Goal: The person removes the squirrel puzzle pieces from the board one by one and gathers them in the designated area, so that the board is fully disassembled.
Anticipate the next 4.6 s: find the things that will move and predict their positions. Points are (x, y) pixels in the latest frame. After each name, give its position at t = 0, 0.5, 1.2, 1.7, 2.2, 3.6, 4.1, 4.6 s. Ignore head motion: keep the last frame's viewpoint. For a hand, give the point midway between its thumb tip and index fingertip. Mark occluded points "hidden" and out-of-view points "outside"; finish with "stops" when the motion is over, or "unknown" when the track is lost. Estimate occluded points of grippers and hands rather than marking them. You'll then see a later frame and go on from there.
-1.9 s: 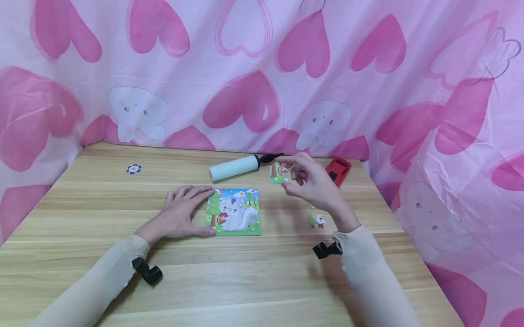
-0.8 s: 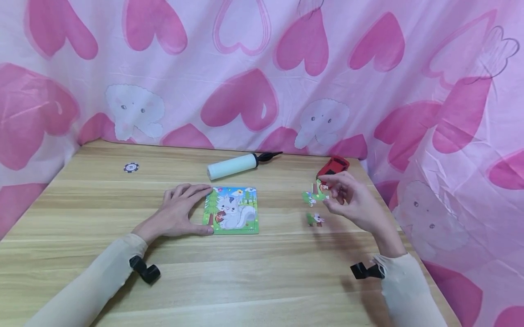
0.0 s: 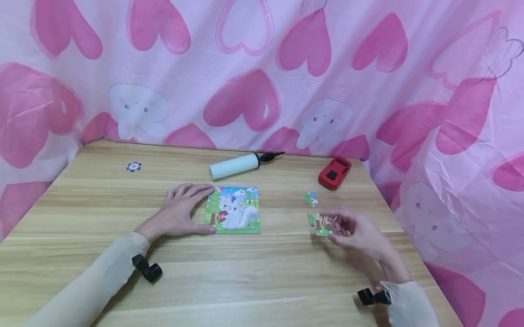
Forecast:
green and brown corner puzzle piece: (323, 225) (324, 240) stops
right hand: (327, 228) (326, 242) (325, 243) (326, 242) (329, 227) (270, 172) (249, 172) (237, 178)

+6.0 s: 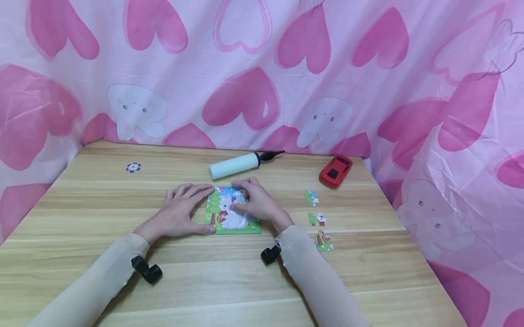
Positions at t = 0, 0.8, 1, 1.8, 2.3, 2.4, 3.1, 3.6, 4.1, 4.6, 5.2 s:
blue sky puzzle piece: (233, 193) (233, 193) (233, 192) (233, 193) (234, 193) (234, 193) (234, 192) (235, 192) (245, 186) (277, 175) (289, 181)
right hand: (230, 195) (226, 198) (226, 199) (227, 198) (233, 196) (233, 196) (233, 196) (233, 195) (245, 188) (277, 176) (290, 182)

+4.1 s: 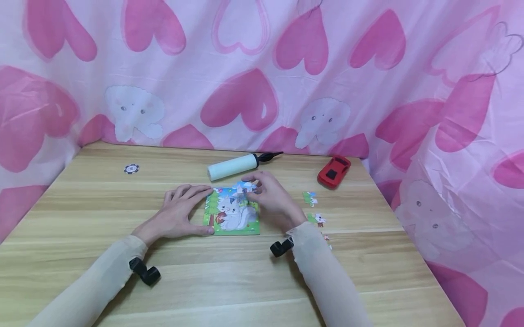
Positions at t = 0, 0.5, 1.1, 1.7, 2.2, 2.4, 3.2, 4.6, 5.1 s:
blue sky puzzle piece: (244, 187) (275, 176) (287, 182) (289, 192) stops
right hand: (244, 189) (276, 177) (288, 183) (290, 194) (290, 196) (291, 196) (291, 195) (244, 188) (235, 197)

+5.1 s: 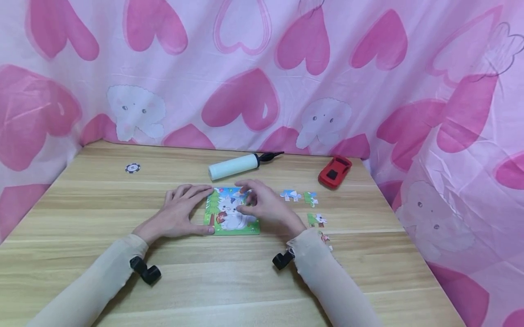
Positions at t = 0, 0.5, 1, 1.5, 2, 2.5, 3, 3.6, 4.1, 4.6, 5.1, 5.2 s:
squirrel face puzzle piece: (232, 207) (232, 207) (232, 207) (232, 208) (232, 208) (234, 208) (234, 206) (238, 200) (250, 190) (270, 178) (290, 184) (292, 187)
right hand: (236, 197) (233, 206) (231, 210) (231, 210) (232, 210) (234, 207) (235, 206) (239, 198) (251, 188) (272, 176) (292, 183) (294, 185)

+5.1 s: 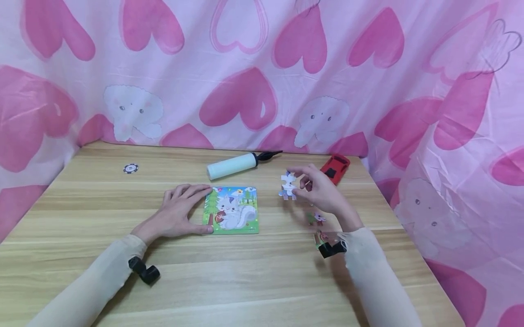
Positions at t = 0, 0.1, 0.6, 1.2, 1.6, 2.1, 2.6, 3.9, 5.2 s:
squirrel face puzzle piece: (288, 183) (290, 186) (295, 203) (294, 215) stops
right hand: (291, 182) (292, 184) (297, 201) (296, 217) (295, 216) (295, 216) (295, 216) (267, 189) (234, 206)

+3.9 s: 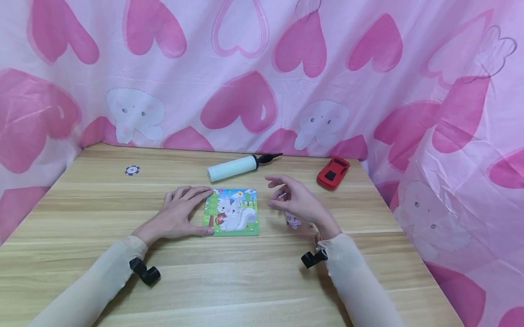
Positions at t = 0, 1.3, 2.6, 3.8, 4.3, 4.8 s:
white squirrel body puzzle piece: (230, 224) (230, 224) (230, 223) (231, 223) (233, 217) (244, 204)
right hand: (267, 191) (235, 207) (230, 224) (228, 224) (231, 220) (244, 206)

